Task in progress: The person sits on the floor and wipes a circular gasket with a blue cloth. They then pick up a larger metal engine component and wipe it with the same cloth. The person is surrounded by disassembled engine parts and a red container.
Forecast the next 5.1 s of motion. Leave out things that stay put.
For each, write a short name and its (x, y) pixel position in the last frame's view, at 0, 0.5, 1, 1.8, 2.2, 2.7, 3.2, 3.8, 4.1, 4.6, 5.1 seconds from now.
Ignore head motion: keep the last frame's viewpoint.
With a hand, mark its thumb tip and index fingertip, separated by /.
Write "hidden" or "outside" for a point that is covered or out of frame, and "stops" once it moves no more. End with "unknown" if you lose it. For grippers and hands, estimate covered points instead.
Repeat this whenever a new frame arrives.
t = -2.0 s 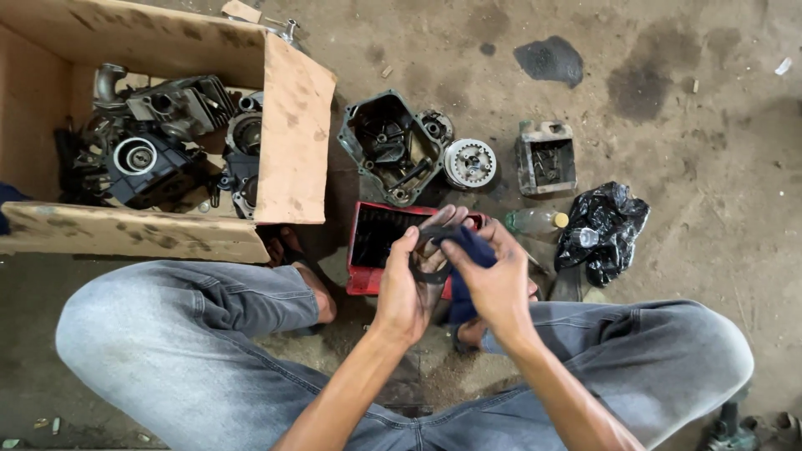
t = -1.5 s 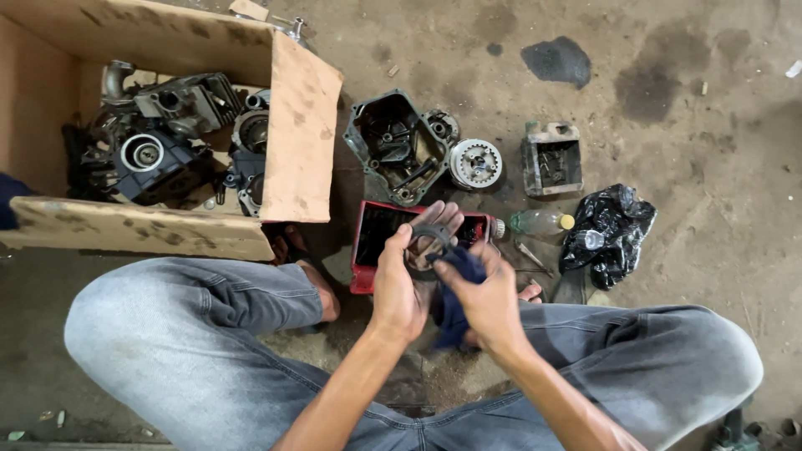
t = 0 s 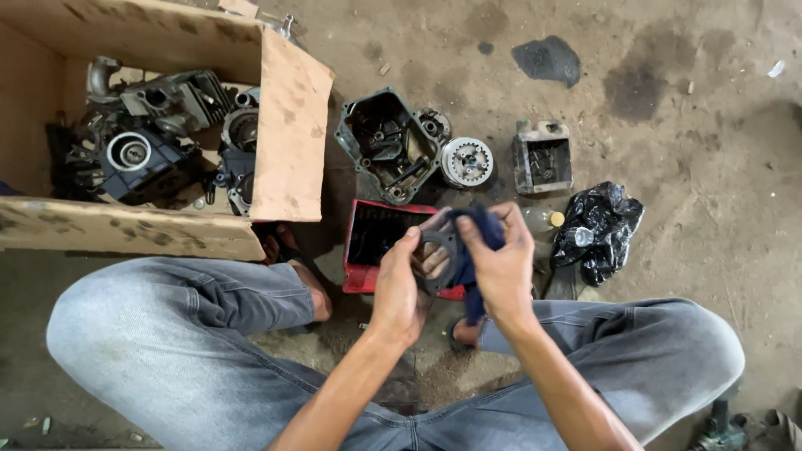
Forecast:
dark ring-shaped gasket: (436, 259) (424, 253) (439, 258) (434, 260) (436, 260) (418, 250) (411, 253) (406, 250) (411, 251) (407, 249) (415, 254)
dark blue cloth: (475, 251) (458, 264) (459, 283) (458, 283) (458, 283) (455, 283) (451, 276) (445, 272) (480, 265) (435, 272) (422, 276)
left hand: (416, 233)/(437, 223) (400, 223)/(429, 203) (415, 233)/(445, 214) (416, 233)/(447, 216) (417, 235)/(447, 218) (389, 224)/(424, 202) (381, 230)/(422, 203) (379, 231)/(419, 203) (383, 231)/(420, 205) (378, 228)/(416, 199) (389, 233)/(426, 206)
right hand: (451, 219)/(469, 224) (435, 255)/(444, 244) (452, 253)/(457, 248) (456, 252)/(461, 252) (456, 251)/(463, 251) (427, 249)/(443, 253) (418, 257)/(444, 268) (418, 260)/(445, 260) (472, 228)/(483, 224) (415, 272)/(439, 277) (399, 270)/(424, 276)

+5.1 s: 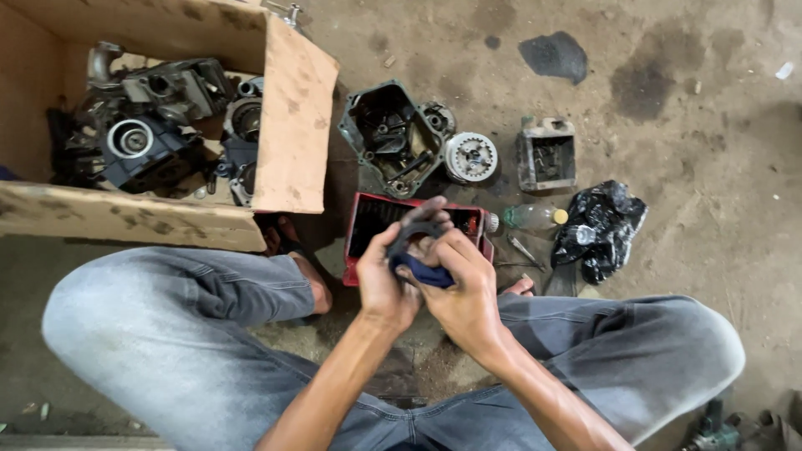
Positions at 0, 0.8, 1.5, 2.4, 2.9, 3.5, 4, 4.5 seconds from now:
dark blue cloth: (425, 271) (439, 276) (443, 274) (452, 269) (439, 273) (442, 255) (453, 255) (434, 280)
left hand: (391, 227)/(429, 200) (391, 219)/(427, 193) (381, 209)/(423, 188) (378, 213)/(422, 196) (387, 219)/(425, 211) (393, 225)/(444, 216) (383, 214)/(441, 201) (363, 213)/(430, 197)
right hand: (401, 264)/(427, 271) (416, 281)/(417, 262) (424, 285)/(426, 264) (429, 262)/(449, 256) (411, 275)/(434, 272) (424, 246)/(434, 242) (426, 239)/(445, 229) (400, 273)/(415, 269)

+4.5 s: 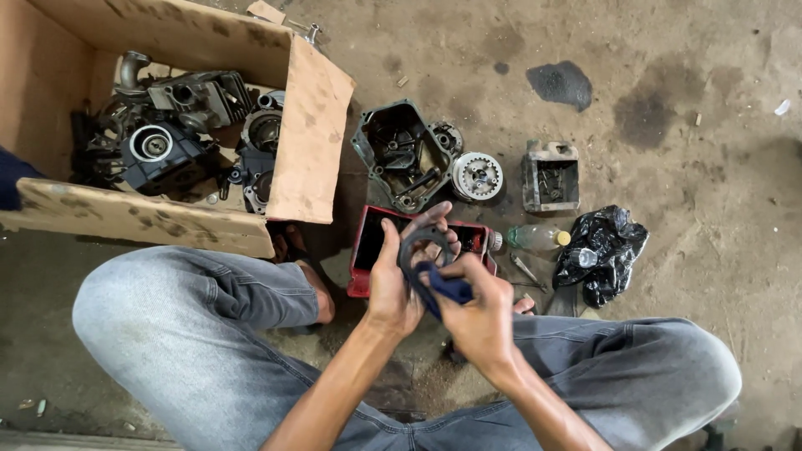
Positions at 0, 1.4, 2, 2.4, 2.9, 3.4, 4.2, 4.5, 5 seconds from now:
dark ring-shaped gasket: (426, 257) (425, 255) (445, 272) (421, 269) (422, 265) (427, 269) (440, 254) (446, 257) (463, 247)
dark blue cloth: (445, 287) (451, 286) (478, 254) (443, 269) (444, 274) (465, 272) (466, 261) (470, 257) (487, 251)
left hand: (379, 218)/(444, 206) (383, 220)/(444, 206) (424, 241)/(444, 236) (379, 222)/(444, 218) (371, 217)/(458, 205) (384, 215)/(455, 198) (440, 237)/(447, 223) (450, 246)/(447, 248) (472, 254)/(471, 244)
right hand: (411, 279)/(426, 275) (428, 283)/(442, 273) (446, 244)/(482, 228) (408, 276)/(446, 220) (411, 285)/(451, 228) (442, 258)/(465, 215) (461, 255)/(453, 234) (463, 258)/(457, 225) (484, 257)/(472, 223)

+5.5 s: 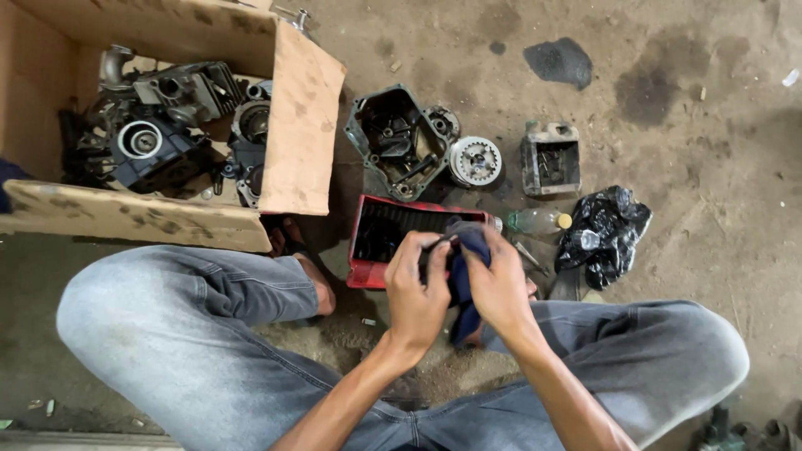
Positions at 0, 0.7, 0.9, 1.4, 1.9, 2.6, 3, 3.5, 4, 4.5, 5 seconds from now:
dark ring-shaped gasket: (454, 242) (445, 234) (442, 234) (445, 241) (436, 249) (446, 251) (448, 249) (404, 238) (433, 249) (421, 240) (408, 229)
dark blue cloth: (466, 276) (456, 267) (458, 266) (476, 242) (500, 260) (480, 242) (490, 252) (500, 266) (464, 237) (417, 242) (448, 241)
left hand: (445, 242)/(448, 243) (428, 231)/(433, 234) (423, 226)/(425, 231) (439, 239)/(443, 242) (428, 228)/(430, 233) (451, 251)/(461, 243) (445, 245)/(454, 237) (389, 200)/(430, 219) (415, 221)/(452, 222) (408, 205)/(430, 181) (377, 208)/(411, 178)
right hand: (463, 248)/(452, 228) (447, 240)/(445, 229) (441, 256)/(447, 236) (455, 230)/(465, 212) (474, 243)/(482, 236) (449, 244)/(458, 241) (461, 240)/(472, 239) (493, 233)/(491, 221) (450, 230)/(454, 215) (415, 261)/(413, 211) (394, 284)/(387, 240)

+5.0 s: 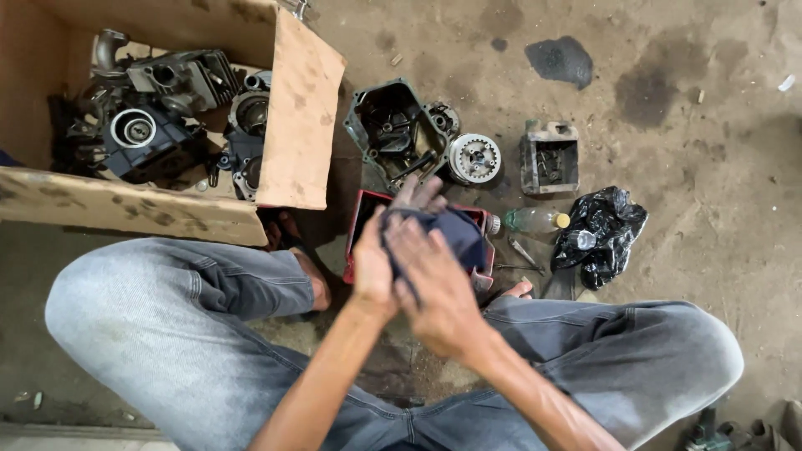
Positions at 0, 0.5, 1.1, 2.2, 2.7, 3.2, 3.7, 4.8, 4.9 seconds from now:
dark ring-shaped gasket: (411, 225) (396, 213) (389, 217) (436, 249) (444, 228) (433, 235) (438, 243) (430, 242) (441, 239)
dark blue cloth: (451, 238) (423, 226) (411, 282) (472, 255) (465, 265) (455, 268) (463, 263) (455, 260) (464, 262)
left hand: (380, 203)/(415, 172) (373, 162)/(411, 177) (356, 191)/(399, 158) (445, 242)/(441, 236) (431, 223)/(429, 225) (413, 219)/(414, 216) (437, 234)/(439, 229) (411, 231)/(413, 226) (418, 231)/(418, 229)
right hand: (395, 281)/(389, 235) (392, 294)/(381, 238) (415, 298)/(411, 248) (448, 251)/(453, 242) (455, 228)/(455, 228) (446, 241)/(448, 241) (442, 238)/(448, 236) (442, 238)/(444, 239) (444, 233)/(450, 233)

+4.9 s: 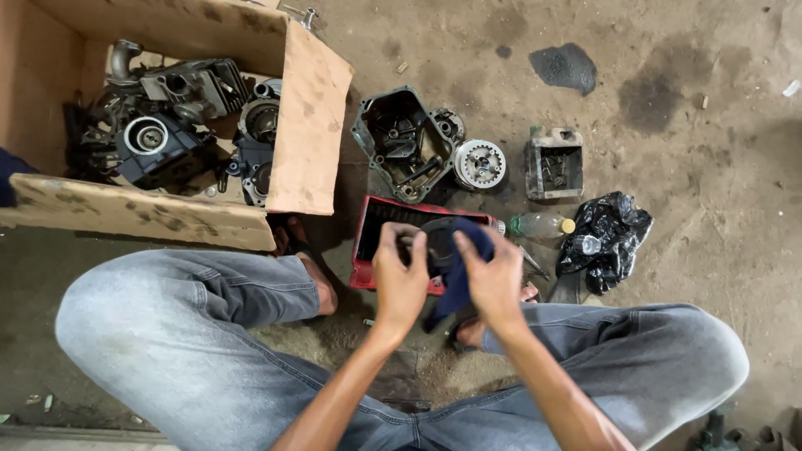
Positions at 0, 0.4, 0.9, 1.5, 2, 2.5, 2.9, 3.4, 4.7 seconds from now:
dark ring-shaped gasket: (440, 243) (427, 238) (437, 252) (422, 248) (429, 244) (447, 246) (451, 246) (427, 228) (428, 229)
dark blue cloth: (462, 266) (451, 260) (458, 262) (449, 272) (451, 262) (470, 267) (474, 263) (459, 210) (445, 242)
left hand: (417, 235)/(417, 233) (414, 230)/(424, 232) (428, 236)/(433, 235) (430, 238)/(432, 235) (411, 235)/(412, 236) (440, 247)/(440, 241) (442, 246)/(444, 242) (417, 230)/(419, 227) (436, 240)/(443, 211)
right hand: (443, 237)/(448, 237) (444, 242)/(443, 231) (442, 245)/(445, 239) (436, 260)/(439, 247) (436, 249)/(444, 234) (458, 230)/(462, 235) (478, 223)/(479, 246) (451, 248)/(445, 217) (441, 240)/(432, 209)

